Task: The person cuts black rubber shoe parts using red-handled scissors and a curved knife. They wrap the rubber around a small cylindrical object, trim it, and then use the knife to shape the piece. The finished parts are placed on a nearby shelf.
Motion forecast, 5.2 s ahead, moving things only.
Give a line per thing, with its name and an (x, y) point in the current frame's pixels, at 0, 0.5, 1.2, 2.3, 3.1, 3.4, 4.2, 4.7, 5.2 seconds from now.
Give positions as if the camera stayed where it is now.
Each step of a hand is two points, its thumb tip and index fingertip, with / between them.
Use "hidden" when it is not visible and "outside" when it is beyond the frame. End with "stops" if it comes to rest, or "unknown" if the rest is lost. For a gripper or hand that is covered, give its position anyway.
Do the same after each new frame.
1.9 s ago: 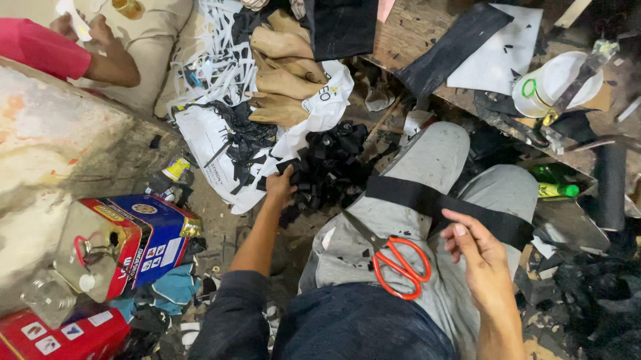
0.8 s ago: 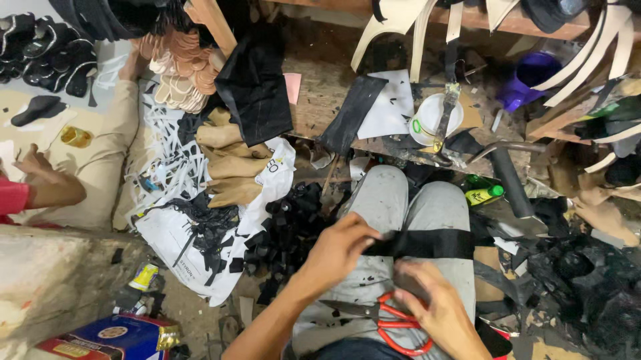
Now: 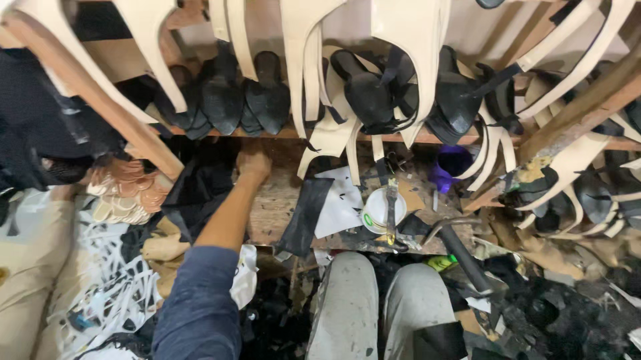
long black rubber strip: (430, 348) (445, 358) (514, 336) outside outside (393, 341) (421, 345) (438, 339) outside
small dark heel block: hidden hidden (329, 290) (375, 349) (371, 351) (348, 338) (374, 348) (385, 358) (380, 354)
left hand: (272, 150)/(265, 149) (263, 148)/(250, 135) (311, 296)/(324, 267) outside/(364, 317) outside/(364, 320) (356, 340)/(351, 307) outside/(368, 322) outside/(382, 331) outside/(369, 329)

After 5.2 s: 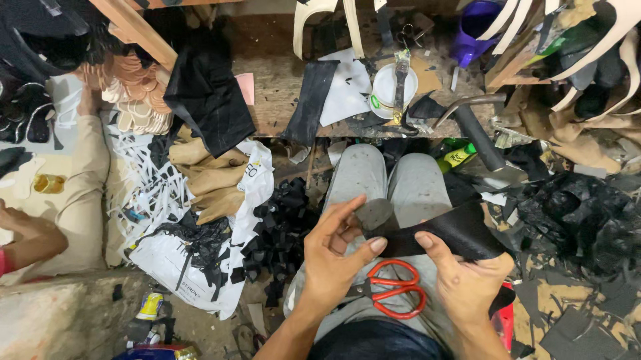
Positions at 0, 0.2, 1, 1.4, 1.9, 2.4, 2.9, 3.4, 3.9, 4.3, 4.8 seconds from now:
red-handled scissors: (376, 288) (376, 288) (376, 288) (376, 288) (376, 288) (376, 288) (376, 288) (376, 288) (375, 289) (376, 290) (407, 280)
long black rubber strip: (446, 232) (450, 227) (424, 212) (450, 229) (422, 200) (447, 222) (452, 231) (441, 227) (392, 210) (393, 204) (386, 202)
small dark heel block: (374, 217) (383, 222) (370, 214) (372, 227) (373, 222) (380, 224) (378, 231) (380, 219) (333, 195) (328, 187) (323, 194)
left hand: (383, 244)/(365, 197) (385, 250)/(365, 197) (387, 244)/(361, 196) (382, 255)/(358, 199) (370, 238)/(349, 184) (388, 249)/(370, 198) (385, 259)/(354, 193) (390, 244)/(366, 188) (334, 188)/(334, 167) (317, 176)/(330, 168) (320, 186)/(325, 186)
right hand: (423, 232)/(434, 227) (427, 226)/(440, 223) (401, 225)/(408, 211) (430, 225)/(448, 215) (397, 200)/(400, 196) (408, 219)/(418, 217) (417, 233)/(430, 229) (399, 224)/(404, 222) (382, 280)/(384, 268) (393, 301)/(385, 272) (407, 305)/(411, 312)

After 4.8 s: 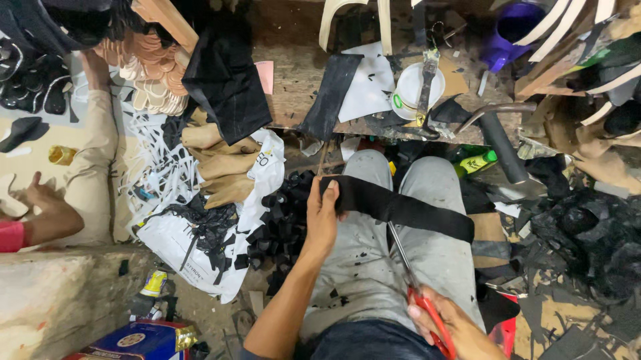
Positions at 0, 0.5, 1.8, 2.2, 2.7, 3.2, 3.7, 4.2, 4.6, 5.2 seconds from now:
red-handled scissors: (413, 285) (415, 263) (433, 273) (433, 279) (402, 288) (381, 299) (385, 305) (380, 297) (407, 267) (385, 257)
long black rubber strip: (406, 210) (412, 207) (426, 227) (428, 225) (413, 230) (423, 237) stops
small dark heel block: (335, 192) (355, 205) (376, 240) (373, 239) (346, 253) (311, 215) (395, 239) (352, 212) (324, 199) (333, 210)
left hand: (334, 183)/(339, 183) (347, 204)/(352, 192) (376, 261)/(386, 212) (371, 261)/(382, 211) (346, 270)/(353, 234) (311, 233)/(305, 198) (382, 243)/(387, 223) (350, 216)/(341, 186) (324, 208)/(313, 186) (335, 222)/(322, 203)
right hand: (410, 310)/(413, 317) (407, 276)/(402, 269) (420, 304)/(447, 261) (422, 310)/(449, 282) (393, 312)/(413, 298) (391, 317)/(389, 287) (396, 238)/(387, 213) (399, 314)/(398, 287) (390, 294)/(409, 286) (378, 275)/(390, 264)

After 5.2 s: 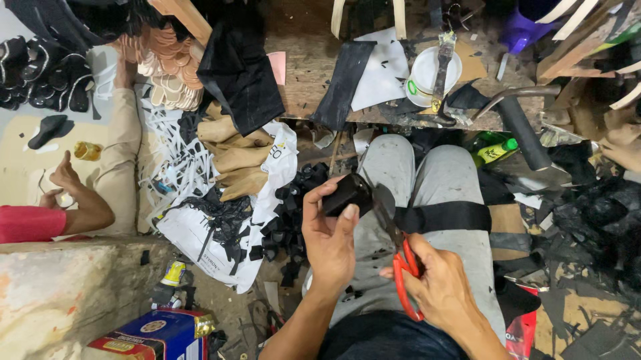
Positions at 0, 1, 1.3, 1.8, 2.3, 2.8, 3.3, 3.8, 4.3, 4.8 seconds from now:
red-handled scissors: (399, 245) (434, 225) (476, 208) (473, 216) (398, 243) (409, 237) (413, 242) (406, 245) (374, 282) (391, 287)
small dark heel block: (347, 196) (356, 195) (390, 219) (373, 202) (349, 192) (350, 195) (347, 195) (361, 209) (352, 199) (402, 241)
left hand: (348, 208)/(336, 190) (357, 212)/(342, 183) (387, 249)/(380, 197) (377, 221)/(363, 187) (364, 211)/(335, 179) (334, 204)/(345, 179) (321, 200)/(341, 177) (338, 204)/(361, 193) (362, 224)/(349, 180) (383, 260)/(402, 217)
right hand: (392, 263)/(404, 252) (413, 247)/(416, 249) (409, 238)/(431, 216) (421, 234)/(436, 230) (394, 267)/(402, 234) (392, 267)/(417, 224) (398, 268)/(418, 236) (394, 273)/(410, 241) (391, 304)/(385, 269) (418, 223)/(398, 217)

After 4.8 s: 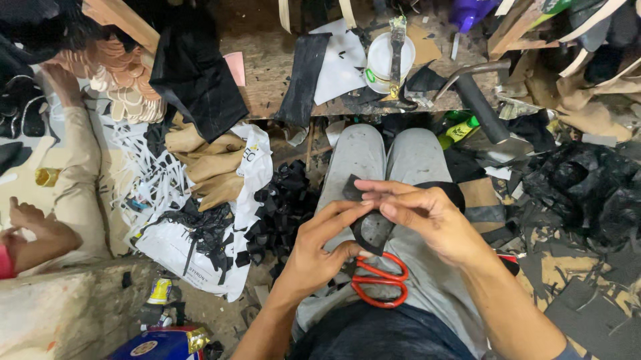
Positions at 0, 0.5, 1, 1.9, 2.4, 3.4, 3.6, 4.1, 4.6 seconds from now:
small dark heel block: (373, 229) (368, 231) (367, 220) (363, 212) (373, 218) (350, 192) (360, 203) (370, 211) (372, 208)
left hand: (358, 250)/(369, 205) (361, 253)/(359, 213) (368, 235)/(353, 210) (380, 227)/(354, 197) (382, 228)/(356, 202) (354, 202)/(345, 170) (335, 199)/(350, 173) (348, 205)/(359, 189) (355, 212)/(355, 189)
right hand: (386, 209)/(367, 205) (382, 214)/(358, 215) (375, 213)/(353, 198) (381, 205)/(361, 188) (390, 196)/(363, 194) (359, 236)/(369, 177) (388, 207)/(368, 183) (385, 198)/(360, 190) (392, 198)/(364, 189)

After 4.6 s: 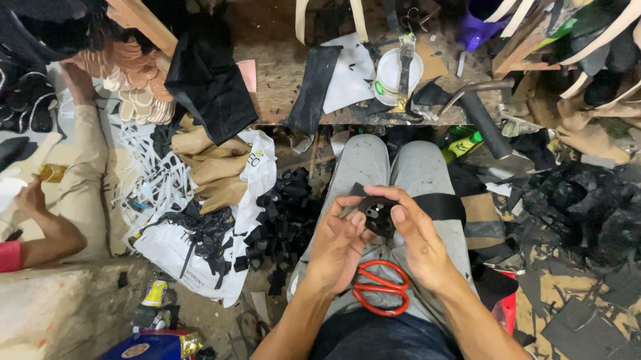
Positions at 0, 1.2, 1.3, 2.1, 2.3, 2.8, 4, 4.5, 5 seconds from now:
small dark heel block: (378, 215) (383, 222) (387, 221) (382, 217) (380, 220) (379, 218) (362, 220) (254, 238) hidden
left hand: (360, 218)/(361, 196) (389, 248)/(377, 203) (391, 247)/(378, 205) (390, 241)/(367, 203) (384, 241)/(372, 203) (389, 234)/(368, 203) (347, 207)/(357, 202) (260, 225)/(254, 225) (278, 219)/(272, 217)
right hand: (399, 206)/(371, 196) (401, 212)/(379, 198) (408, 211)/(382, 195) (414, 208)/(377, 195) (402, 214)/(374, 197) (395, 208)/(372, 196) (362, 224)/(360, 202) (415, 215)/(411, 202) (416, 219)/(411, 210)

